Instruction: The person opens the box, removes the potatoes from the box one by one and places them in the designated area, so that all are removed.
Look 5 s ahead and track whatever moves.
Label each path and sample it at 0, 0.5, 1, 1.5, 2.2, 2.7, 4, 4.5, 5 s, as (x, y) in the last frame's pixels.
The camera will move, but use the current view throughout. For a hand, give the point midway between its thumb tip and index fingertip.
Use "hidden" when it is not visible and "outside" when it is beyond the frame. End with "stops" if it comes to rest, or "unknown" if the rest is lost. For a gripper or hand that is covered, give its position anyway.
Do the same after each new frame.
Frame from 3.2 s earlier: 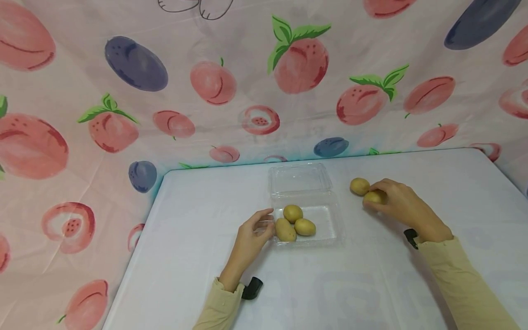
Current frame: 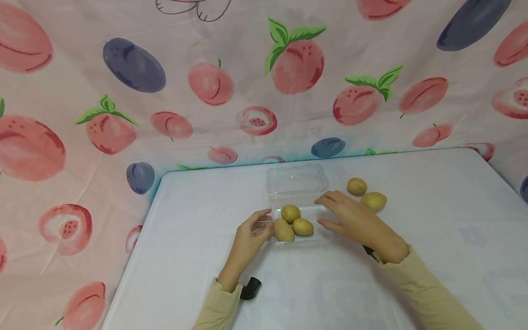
small oval yellow potato: (303, 227) (303, 227) (303, 227) (303, 227) (302, 226) (304, 223) (320, 211) (328, 206) (335, 201)
right hand: (318, 213) (313, 217) (307, 220) (302, 224) (299, 227) (302, 225) (318, 212) (326, 207) (334, 203)

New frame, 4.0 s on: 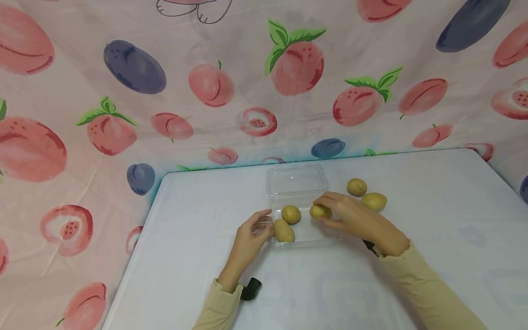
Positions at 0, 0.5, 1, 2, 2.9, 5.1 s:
small oval yellow potato: (320, 212) (328, 206) (335, 201) (345, 197) (346, 199) (349, 203)
right hand: (318, 213) (326, 208) (333, 204) (343, 200) (344, 201) (345, 204)

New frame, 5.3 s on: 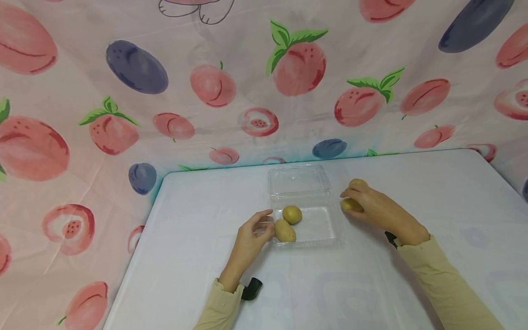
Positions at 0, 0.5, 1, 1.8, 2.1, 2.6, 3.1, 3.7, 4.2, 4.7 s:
right hand: (346, 206) (343, 207) (338, 204) (319, 206) (313, 208) (304, 210) (301, 211) (296, 213) (292, 213) (290, 217)

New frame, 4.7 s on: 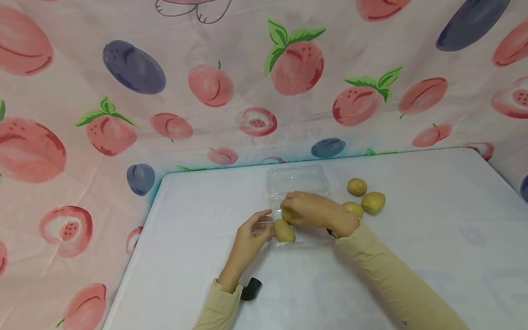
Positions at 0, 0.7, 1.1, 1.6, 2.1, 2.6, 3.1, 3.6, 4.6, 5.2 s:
round yellow potato: (290, 214) (290, 216) (291, 215) (297, 210) (307, 205) (317, 203) (327, 203) (337, 203) (360, 209) (366, 213)
right hand: (289, 217) (291, 219) (291, 216) (297, 213) (305, 209) (315, 209) (326, 207) (336, 209) (358, 213) (365, 217)

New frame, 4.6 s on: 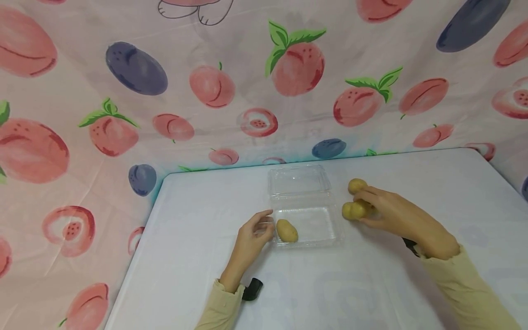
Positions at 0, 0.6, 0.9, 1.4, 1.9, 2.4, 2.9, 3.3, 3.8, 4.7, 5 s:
round yellow potato: (361, 209) (367, 213) (368, 217) (370, 219) stops
right hand: (359, 213) (366, 217) (366, 220) (368, 220) (369, 223) (367, 221) (357, 217) (347, 214) (335, 215) (319, 216) (313, 218)

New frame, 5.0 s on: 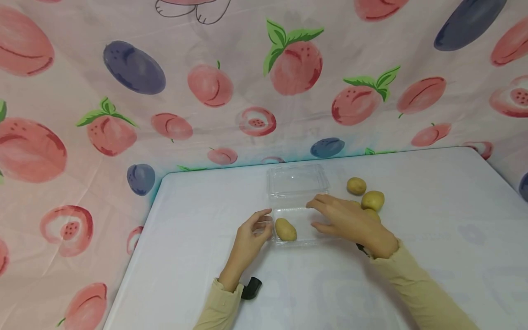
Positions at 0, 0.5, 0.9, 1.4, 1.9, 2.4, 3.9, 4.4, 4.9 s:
oblong yellow potato: (285, 229) (285, 229) (285, 229) (285, 229) (285, 229) (285, 230) (287, 226) (291, 223) (297, 220)
right hand: (312, 217) (307, 219) (303, 221) (297, 223) (289, 224) (284, 226) (285, 227) (291, 223) (297, 219)

